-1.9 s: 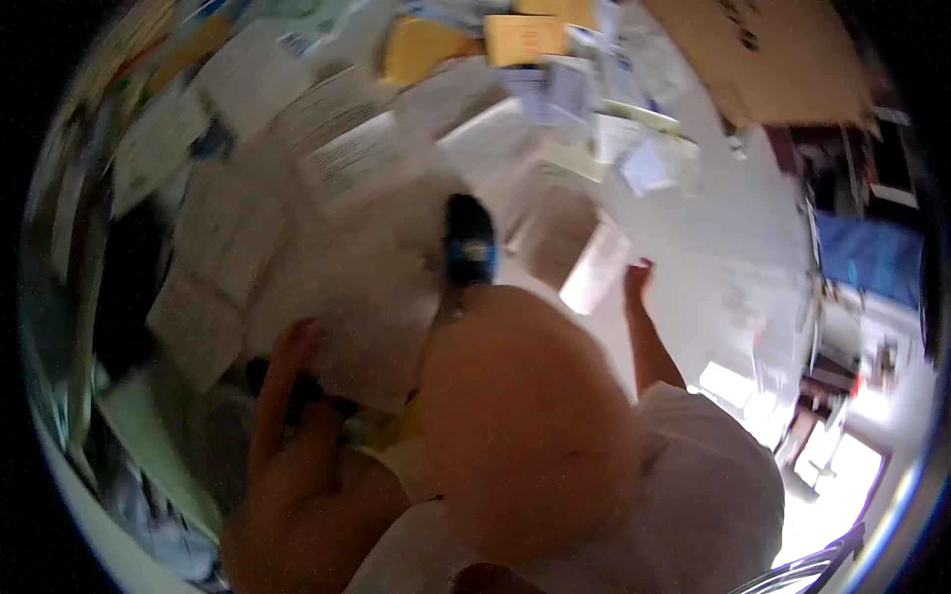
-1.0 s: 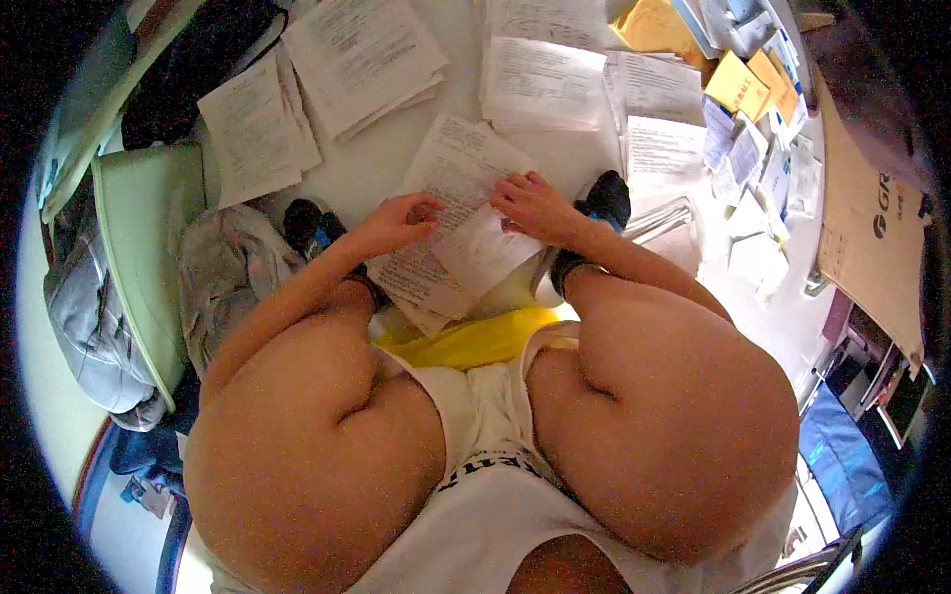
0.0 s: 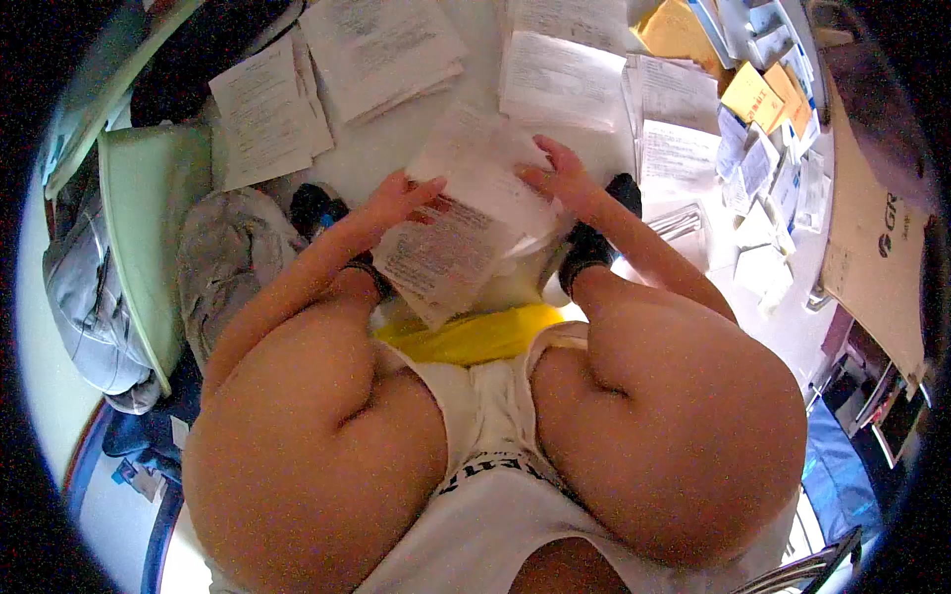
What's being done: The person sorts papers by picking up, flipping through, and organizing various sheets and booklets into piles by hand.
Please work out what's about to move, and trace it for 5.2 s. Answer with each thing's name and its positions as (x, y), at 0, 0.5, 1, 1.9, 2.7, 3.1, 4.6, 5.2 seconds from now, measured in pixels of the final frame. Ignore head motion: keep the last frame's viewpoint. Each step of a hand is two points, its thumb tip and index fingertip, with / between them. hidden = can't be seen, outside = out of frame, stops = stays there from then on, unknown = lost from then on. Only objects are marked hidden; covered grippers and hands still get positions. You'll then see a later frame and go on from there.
folded white worksheet: (483, 171) (434, 145) (419, 155) (463, 133) (494, 148) (663, 209) (684, 238) (684, 238)
sheet with dense black and red writing: (441, 252) (441, 252) (441, 252) (441, 252) (441, 252) (441, 252) (441, 252) (451, 220)
left hand: (444, 184)/(435, 175) (430, 175)/(430, 172) (434, 164)/(428, 183) (373, 154)/(374, 163) (408, 152)/(400, 140) (536, 186)/(552, 167) (89, 436)/(43, 302) (343, 112)/(356, 99)
right hand: (520, 171)/(520, 150) (473, 161)/(482, 111) (452, 176)/(439, 157) (564, 95)/(566, 86) (586, 152)/(600, 134) (708, 246)/(713, 240) (611, 166)/(607, 140) (507, 212)/(508, 174)

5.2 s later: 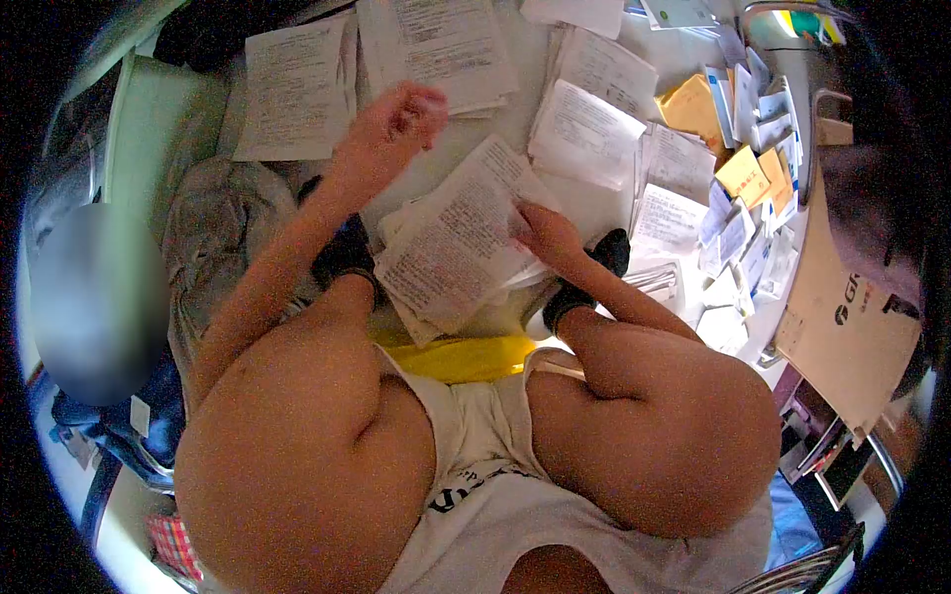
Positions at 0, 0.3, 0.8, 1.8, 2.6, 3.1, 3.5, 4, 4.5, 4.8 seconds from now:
sheet with dense black and red writing: (464, 233) (498, 225) (522, 202) (573, 211) (514, 185) (480, 204) (478, 201) (482, 191) (623, 104) outside
left hand: (433, 110)/(439, 100) (451, 197)/(446, 175) (473, 219)/(477, 211) (470, 234)/(500, 217) (469, 193)/(466, 198) (446, 219)/(449, 207) (446, 224)/(452, 208) (445, 215)/(452, 205) (436, 221)/(437, 213) (429, 215)/(428, 203)
right hand: (515, 237)/(523, 202) (547, 184)/(553, 171) (587, 140)/(591, 132) (632, 158)/(637, 165) (569, 158)/(572, 143) (534, 194)/(527, 185) (529, 196)/(525, 185) (532, 191)/(527, 176) (672, 95)/(668, 84) outside

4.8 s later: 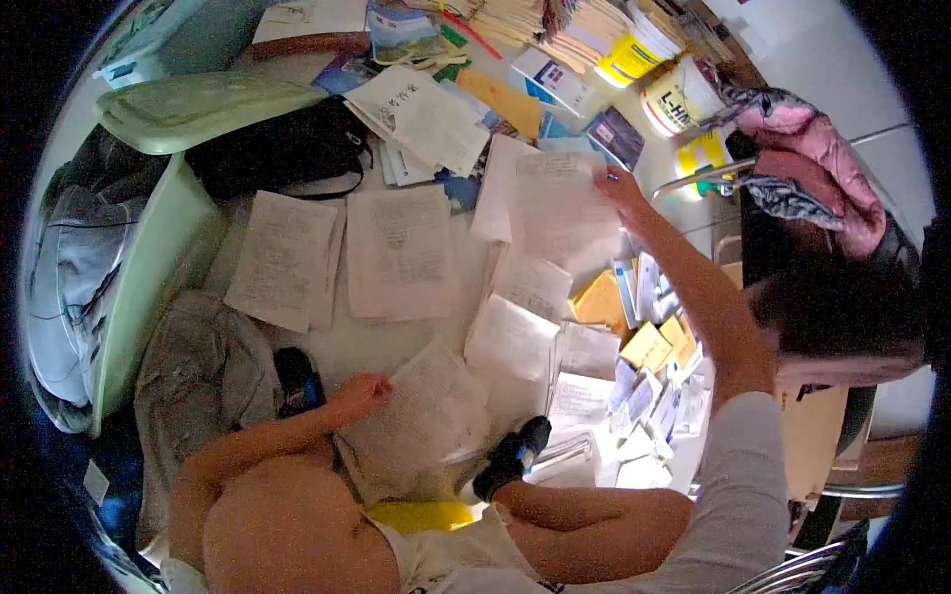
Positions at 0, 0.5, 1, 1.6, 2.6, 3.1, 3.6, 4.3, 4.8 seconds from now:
sheet with dense black and red writing: (565, 205) (521, 191) stops
white printed test sheet: hidden hidden hidden hidden hidden hidden hidden (419, 435) (477, 276)
printed sheet with red marks: (416, 416) (416, 416) (416, 416) (416, 416) (416, 416) (416, 416) (416, 416) (416, 430) (469, 269)
left hand: (385, 401)/(385, 390) (364, 397)/(367, 386) (396, 391)/(409, 378) unknown
right hand: (592, 182)/(590, 174) (554, 189)/(571, 182) (596, 233)/(596, 217) (616, 287)/(614, 281) (586, 288)/(588, 280) (544, 354)/(538, 342) (425, 400)/(400, 366) (427, 379)/(421, 369) (554, 246)/(550, 216)

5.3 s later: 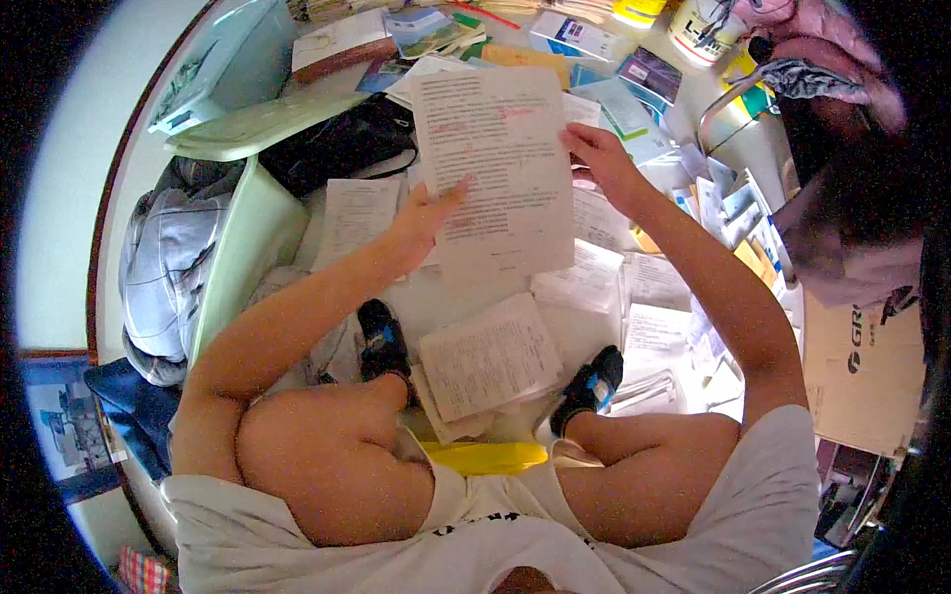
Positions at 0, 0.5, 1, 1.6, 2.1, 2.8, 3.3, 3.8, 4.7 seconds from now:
white printed test sheet: (495, 175) (485, 183) (472, 204) (466, 209) (463, 214) (459, 220) (460, 222) (457, 220) (474, 221)
printed sheet with red marks: (492, 175) (478, 184) (462, 204) (440, 207) (427, 213) (418, 217) (416, 223) (412, 221) (410, 237)
left hand: (467, 192)/(475, 178) (469, 198)/(475, 183) (484, 225)/(463, 185) (463, 204)/(450, 189) (446, 218)/(443, 201) (440, 223)/(433, 202) (440, 228)/(434, 208) (439, 230)/(433, 211) (434, 242)/(418, 206)
right hand: (563, 133)/(553, 137) (501, 169)/(515, 148) (459, 190)/(467, 182) (462, 179)/(465, 183) (465, 190)/(470, 197) (462, 199)/(468, 206) (462, 204)/(467, 208) (460, 204)/(466, 210) (476, 200)/(480, 201)

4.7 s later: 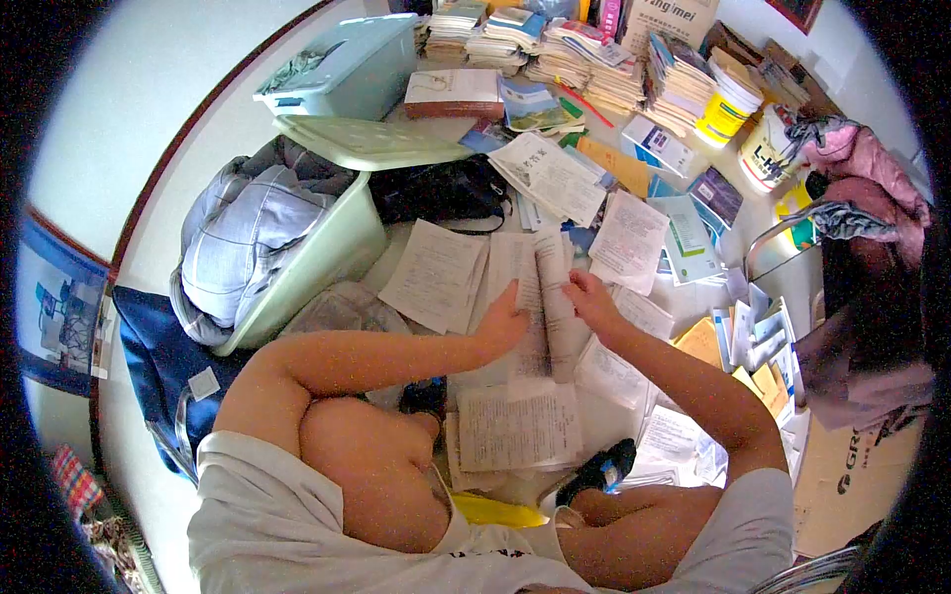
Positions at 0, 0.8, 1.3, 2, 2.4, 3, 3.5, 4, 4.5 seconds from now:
white printed test sheet: (557, 301) (587, 261) (581, 263) (575, 266) (566, 264) (571, 273) stops
printed sheet with red marks: (516, 301) (485, 426) (489, 425) (506, 419) stops
left hand: (525, 310)/(517, 276) (467, 416)/(467, 414) (462, 391)/(464, 383) (343, 447)/(340, 432) (355, 461)/(349, 447) (356, 473)/(349, 460) (356, 483)/(348, 471) (357, 492)/(348, 480) (356, 503)/(347, 493)
right hand: (564, 285)/(566, 286) (616, 246)/(620, 245) (612, 238)/(613, 239) (601, 238)/(601, 239) (598, 238)/(603, 237) (599, 245)/(599, 245) stops

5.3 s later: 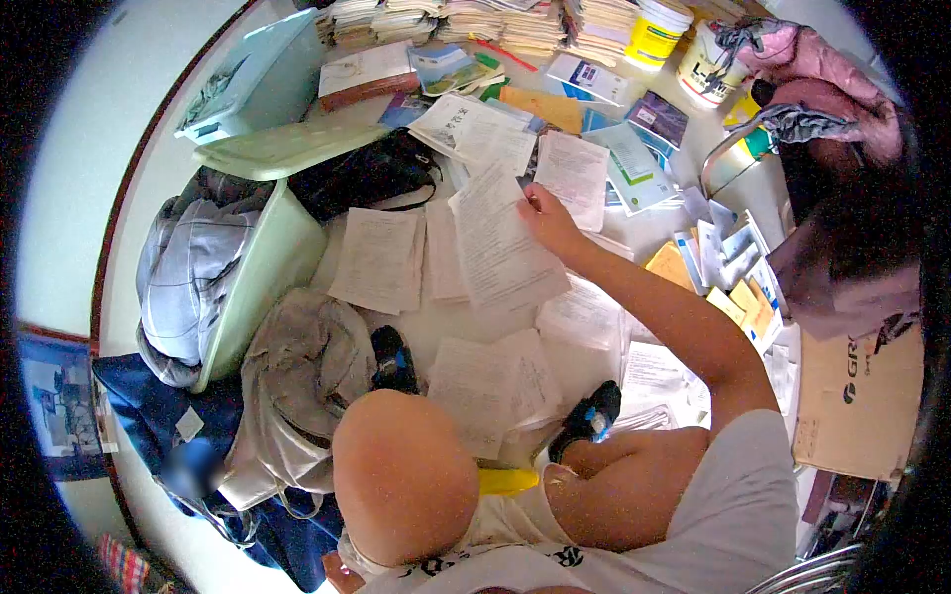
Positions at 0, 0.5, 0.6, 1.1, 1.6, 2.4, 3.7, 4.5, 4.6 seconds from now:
white printed test sheet: (505, 241) (504, 249) (504, 252) (504, 255) (509, 259) (527, 264) (518, 256) (501, 250) (495, 257)
black smartphone: hidden hidden hidden hidden (322, 579) (261, 530) (271, 533) hidden hidden
left hand: (345, 520)/(335, 512) (345, 551)/(334, 545) (345, 559)/(334, 554) (351, 577)/(340, 572) (328, 582)/(316, 582) (251, 551)/(247, 540) (269, 540)/(261, 531) (417, 264)/(430, 260) (458, 252)/(465, 241)
right hand: (518, 201)/(522, 198) (518, 211)/(521, 210) (517, 215)/(520, 212) (516, 221)/(520, 221) (520, 224)/(523, 222) (541, 223)/(544, 223) (535, 221)/(536, 224) (560, 232)/(550, 215) (559, 235)/(551, 225)

